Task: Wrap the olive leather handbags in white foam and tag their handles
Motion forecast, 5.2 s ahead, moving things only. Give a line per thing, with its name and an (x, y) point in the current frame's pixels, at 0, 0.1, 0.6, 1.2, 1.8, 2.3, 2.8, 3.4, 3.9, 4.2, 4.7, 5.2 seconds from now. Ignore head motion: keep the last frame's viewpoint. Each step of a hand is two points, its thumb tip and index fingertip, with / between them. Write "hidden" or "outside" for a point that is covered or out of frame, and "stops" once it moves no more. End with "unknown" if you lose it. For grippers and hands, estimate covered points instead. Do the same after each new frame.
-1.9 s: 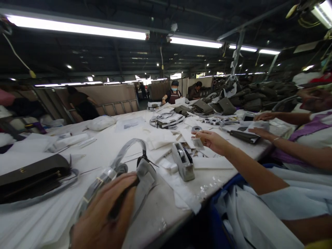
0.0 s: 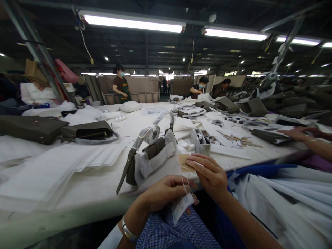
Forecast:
brown and white hang tags on string: (185, 183) (185, 184) (176, 175) (166, 166) (172, 158) (178, 157) (173, 160) (173, 156) (164, 167) (159, 165) (164, 164) (150, 158)
left hand: (190, 186)/(196, 188) (190, 183)/(193, 189) (168, 158)/(170, 158) (166, 145)/(165, 155) (162, 148)/(165, 147) (169, 161)/(170, 162) (162, 151)/(165, 156) (155, 144)/(157, 150) (151, 142)/(154, 145) (160, 149)/(164, 154) (131, 138)/(134, 139) (141, 146)/(146, 140)
right hand: (197, 167)/(188, 161) (198, 167)/(190, 161) (184, 173)/(182, 160) (170, 171)/(172, 163) (184, 153)/(183, 147) (186, 149)/(184, 145) (183, 156)/(181, 154) (180, 158)/(178, 155) (175, 168)/(170, 164) (159, 174)/(156, 158) (154, 150)/(154, 155) (141, 143)/(140, 148)

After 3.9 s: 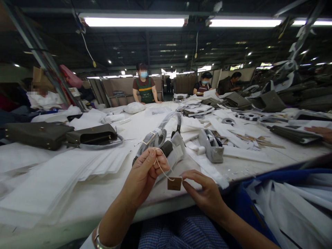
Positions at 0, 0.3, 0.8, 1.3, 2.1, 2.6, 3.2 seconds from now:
brown and white hang tags on string: (174, 183) (169, 181) (175, 177) (158, 168) (139, 165) (135, 150) (138, 156)
left hand: (158, 152)/(161, 155) (169, 161)/(174, 166) (135, 146)/(138, 146) (146, 154)/(152, 147) (129, 157)/(132, 145) (125, 157)/(128, 144) (132, 156)/(138, 144)
right hand: (186, 180)/(180, 175) (168, 190)/(164, 169) (161, 158)/(161, 163) (146, 150)/(146, 156) (146, 168)/(139, 157) (140, 151)/(139, 153) (139, 157)/(134, 151)

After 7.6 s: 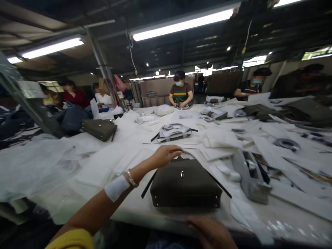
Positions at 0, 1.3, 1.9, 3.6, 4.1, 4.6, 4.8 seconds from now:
white foam sheet: hidden hidden hidden (101, 170) (104, 158) (138, 146) (167, 149)
left hand: (181, 155)/(184, 154) (179, 212)/(184, 193) (178, 209)/(183, 193) unknown

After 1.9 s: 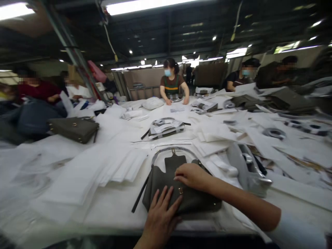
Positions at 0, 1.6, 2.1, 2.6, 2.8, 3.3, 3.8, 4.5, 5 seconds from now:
white foam sheet: hidden (78, 182) (78, 169) (121, 154) (161, 153) (171, 190) (168, 182) (178, 179) (178, 179)
right hand: (173, 179)/(175, 180) (103, 169)/(103, 174) (98, 142)/(95, 143) (143, 131)/(130, 128) (162, 140)/(153, 138) (179, 217)/(178, 208) (187, 197)/(184, 190) (193, 197)/(181, 187) (185, 191)/(178, 187)

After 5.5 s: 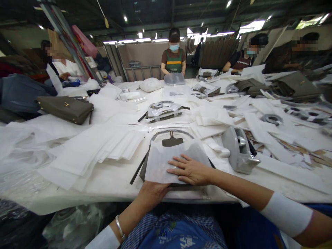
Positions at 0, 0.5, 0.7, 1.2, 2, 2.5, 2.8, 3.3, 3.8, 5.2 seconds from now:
white foam sheet: (175, 163) (176, 164) (177, 161) (178, 163) (177, 163) (178, 152) (180, 152) (181, 152) (181, 159) (176, 163)
left hand: (170, 187)/(175, 177) (175, 195)/(176, 192) (175, 169)/(179, 160) (171, 167)/(173, 156) (170, 168)/(173, 158) (173, 179)/(178, 176) (182, 165)/(174, 168) (181, 163)/(177, 169) (180, 165)/(181, 155) (170, 177)/(174, 166)
right hand: (179, 180)/(167, 171) (180, 182)/(169, 176) (181, 181)/(170, 175) (182, 173)/(175, 169) (182, 182)/(173, 170) (183, 158)/(180, 166) (185, 155)/(182, 164) (187, 162)/(177, 160) (181, 177)/(171, 169) (181, 173)/(174, 167)

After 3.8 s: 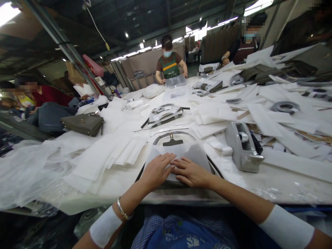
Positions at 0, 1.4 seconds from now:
left hand: (174, 167)/(176, 157) (168, 179)/(172, 168)

